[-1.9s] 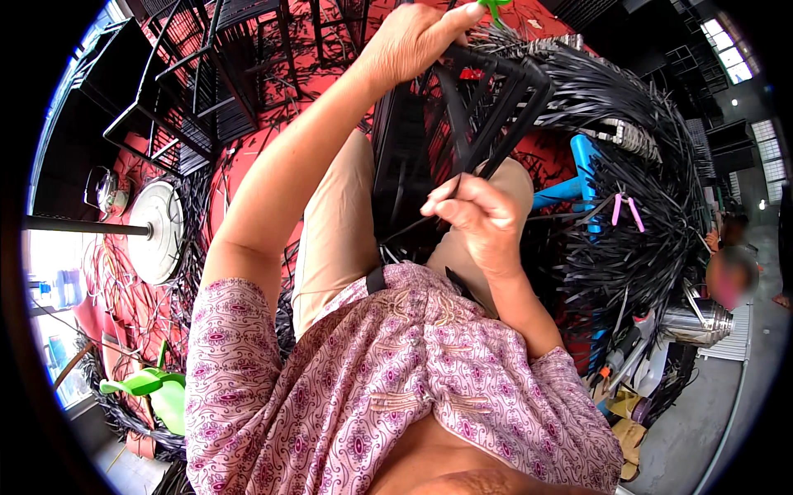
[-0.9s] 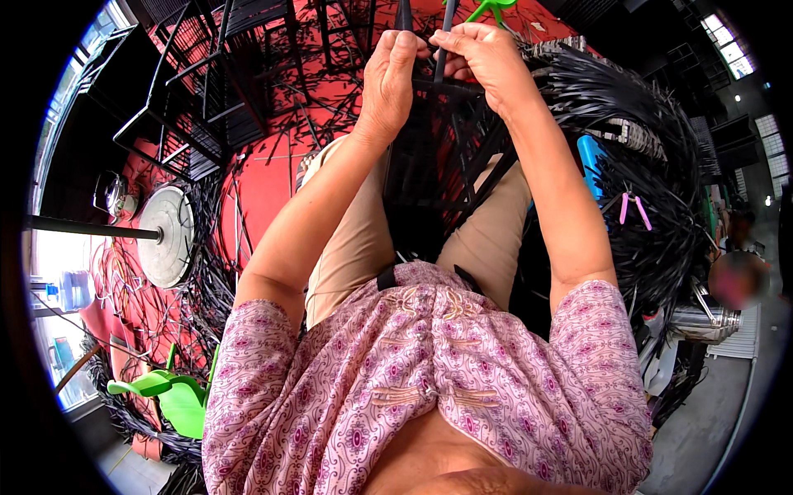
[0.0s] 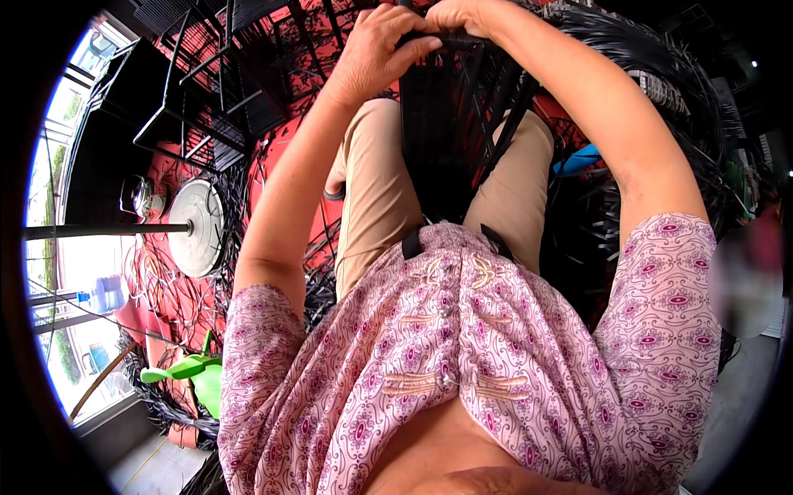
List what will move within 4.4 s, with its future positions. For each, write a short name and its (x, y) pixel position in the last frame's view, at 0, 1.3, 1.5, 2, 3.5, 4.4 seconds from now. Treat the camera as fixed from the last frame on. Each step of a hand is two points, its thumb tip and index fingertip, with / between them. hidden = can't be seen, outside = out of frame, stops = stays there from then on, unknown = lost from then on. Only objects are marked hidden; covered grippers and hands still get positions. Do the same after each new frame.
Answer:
black woven furniture frame: (456, 105) (437, 105) (448, 104) (449, 107) (455, 95) (446, 114)
black plastic rattan strip: (429, 25) outside outside (434, 32) (395, 109) (406, 34)
left hand: (430, 45)/(421, 32) outside (403, 25)/(398, 8) (423, 53)/(434, 28) (429, 13)/(440, 36) (418, 62)/(395, 32)
right hand: (410, 42)/(410, 48) (412, 20)/(421, 19) (414, 9)/(417, 18) (409, 40)/(408, 45) (390, 89)/(387, 86) (408, 25)/(411, 25)

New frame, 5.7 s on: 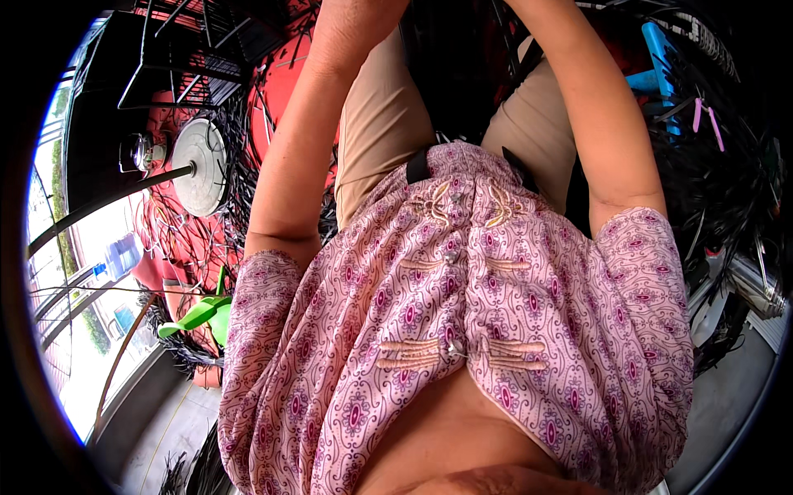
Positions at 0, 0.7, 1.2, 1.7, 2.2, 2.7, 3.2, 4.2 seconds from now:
black woven furniture frame: (465, 56) (457, 48) (464, 51) (470, 54) (462, 13) (466, 38) (463, 29) (459, 24)
black plastic rattan strip: hidden outside outside outside outside (441, 27) outside outside
left hand: outside outside outside (410, 24)/(405, 18) (427, 41)/(443, 60) (433, 76)/(445, 95) (423, 28)/(446, 46) outside

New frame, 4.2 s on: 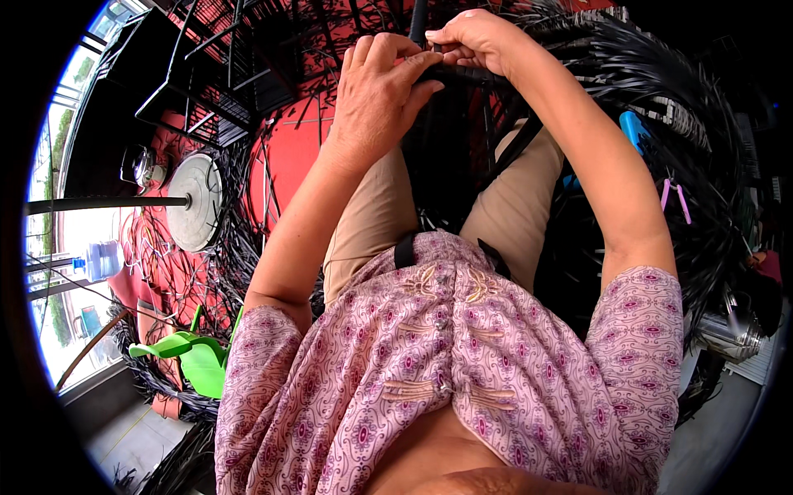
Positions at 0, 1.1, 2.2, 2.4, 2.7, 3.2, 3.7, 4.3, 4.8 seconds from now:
black woven furniture frame: (461, 134) (469, 93) (457, 136) (457, 135) (455, 137) (443, 144) (452, 124) (459, 133) (459, 138)
black plastic rattan strip: (435, 49) (416, 124) (445, 58) (444, 60) (454, 56) (413, 117) (434, 34) (433, 45) (440, 46)
left hand: (439, 87)/(438, 55) (478, 51)/(443, 67) (438, 88)/(448, 58) (442, 90)/(446, 63) (447, 91)/(434, 76) (470, 56)/(447, 70) (406, 7)/(438, 28) (431, 90)/(436, 58) (427, 91)/(428, 61)
right hand: (421, 37)/(428, 44) (432, 128)/(416, 117) (435, 56)/(431, 61) (437, 64)/(434, 73) (478, 22)/(477, 10) (429, 117)/(415, 108) (429, 50)/(438, 46) (425, 44)/(434, 50) (449, 33)/(459, 24)

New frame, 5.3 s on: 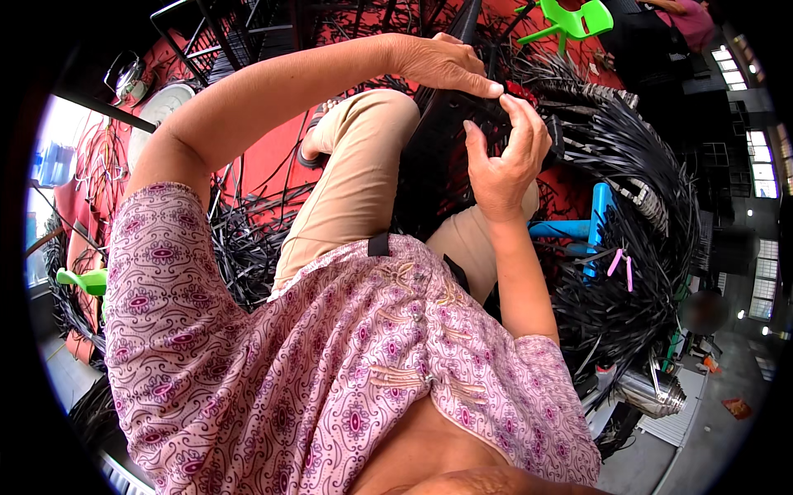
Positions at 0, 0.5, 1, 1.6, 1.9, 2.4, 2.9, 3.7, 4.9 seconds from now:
black woven furniture frame: (456, 151) (451, 147) (458, 152) (465, 159) (459, 160) (459, 154) (467, 145) (462, 146) (470, 143)
black plastic rattan strip: (477, 105) (464, 88) (458, 83) (472, 69) (458, 94) (452, 108) (445, 119) (447, 121) (451, 122)
left hand: (495, 96)/(476, 88) (504, 75)/(480, 84) (469, 66)/(469, 48) (466, 84)/(462, 78) (457, 89)/(453, 90) (451, 96)/(441, 106) (456, 89)/(439, 102) (451, 97)/(438, 112) (453, 107)/(428, 98)
right hand: (471, 123)/(503, 98) (455, 106)/(475, 89) (455, 104)/(474, 87) (455, 103)/(504, 70) (456, 103)/(498, 72) (457, 110)/(486, 77) (462, 106)/(486, 81) (457, 108)/(486, 82) (467, 102)/(488, 81)

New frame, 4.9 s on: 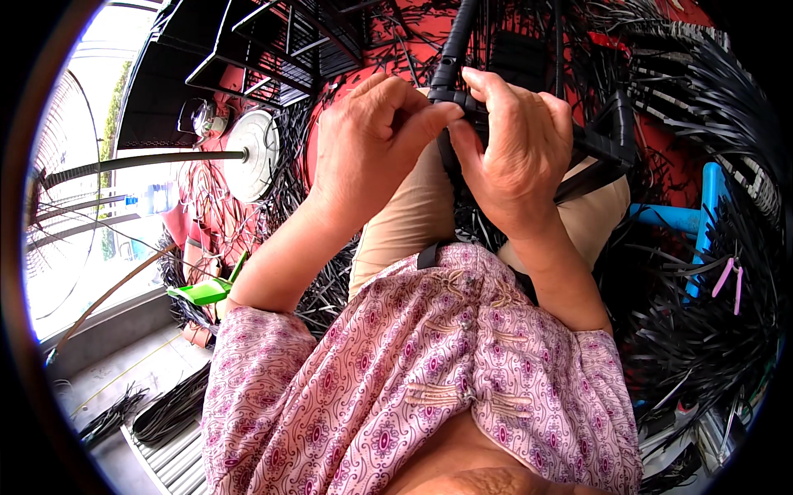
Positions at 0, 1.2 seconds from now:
left hand: (450, 117)/(415, 116) (447, 120)/(429, 125)

